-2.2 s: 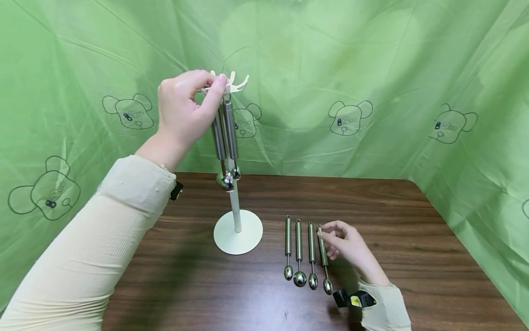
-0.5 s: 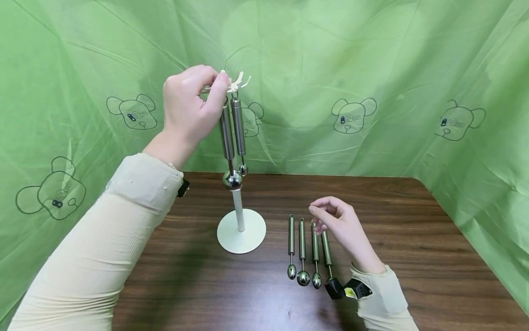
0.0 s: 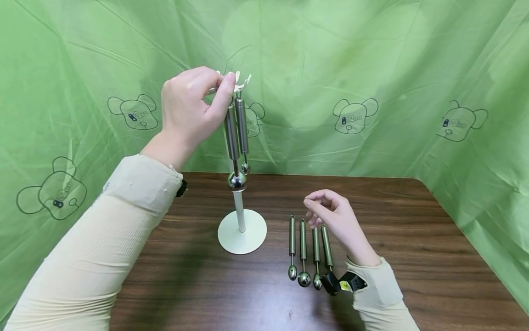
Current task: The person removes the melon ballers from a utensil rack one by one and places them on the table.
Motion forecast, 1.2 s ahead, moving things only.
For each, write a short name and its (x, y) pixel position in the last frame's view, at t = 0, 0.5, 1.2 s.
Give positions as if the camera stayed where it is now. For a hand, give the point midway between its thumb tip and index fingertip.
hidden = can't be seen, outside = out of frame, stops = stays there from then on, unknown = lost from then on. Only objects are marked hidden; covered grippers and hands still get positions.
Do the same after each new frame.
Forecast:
right hand: (306, 202) (302, 194) (298, 172)

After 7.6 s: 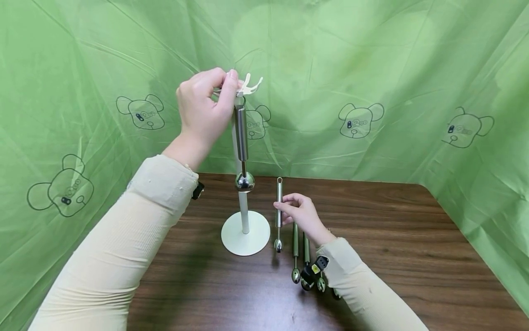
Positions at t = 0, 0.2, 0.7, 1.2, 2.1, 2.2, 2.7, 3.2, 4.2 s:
small steel melon baller: (279, 215) (280, 216) (281, 217) (282, 215) (284, 217) (284, 218) (285, 229) (287, 241) (281, 248)
right hand: (276, 204) (276, 206) (277, 207) (278, 204) (281, 206) (282, 208) (282, 217) (284, 229) (279, 239)

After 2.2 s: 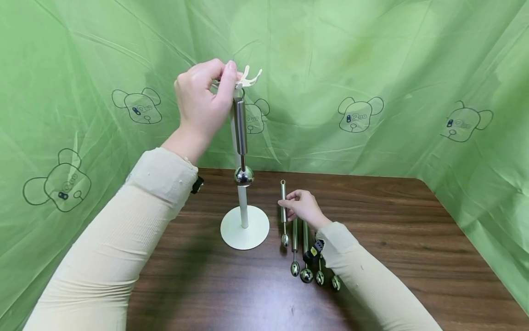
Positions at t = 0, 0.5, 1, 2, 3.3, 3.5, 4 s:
small steel melon baller: (283, 213) (284, 224) (286, 236) (280, 243) (279, 248) stops
right hand: (281, 203) (281, 212) (283, 224) (279, 234) (282, 216) (282, 206) (277, 176)

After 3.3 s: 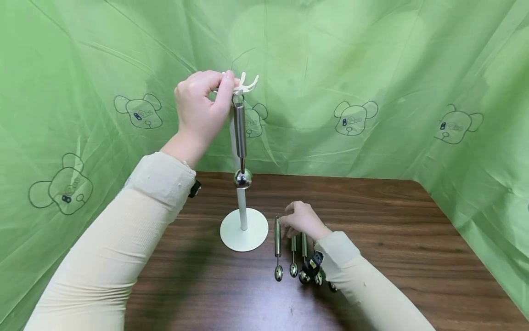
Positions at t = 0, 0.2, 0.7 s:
right hand: (281, 217) (280, 207) (275, 178)

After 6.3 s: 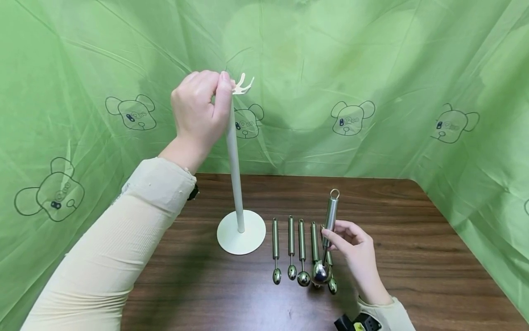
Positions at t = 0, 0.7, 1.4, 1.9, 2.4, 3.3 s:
large steel melon baller: (328, 236) (333, 238) (341, 245) (343, 249) (342, 253) (341, 260)
right hand: (326, 230) (332, 229) (339, 233) (340, 238) (338, 243) (337, 251)

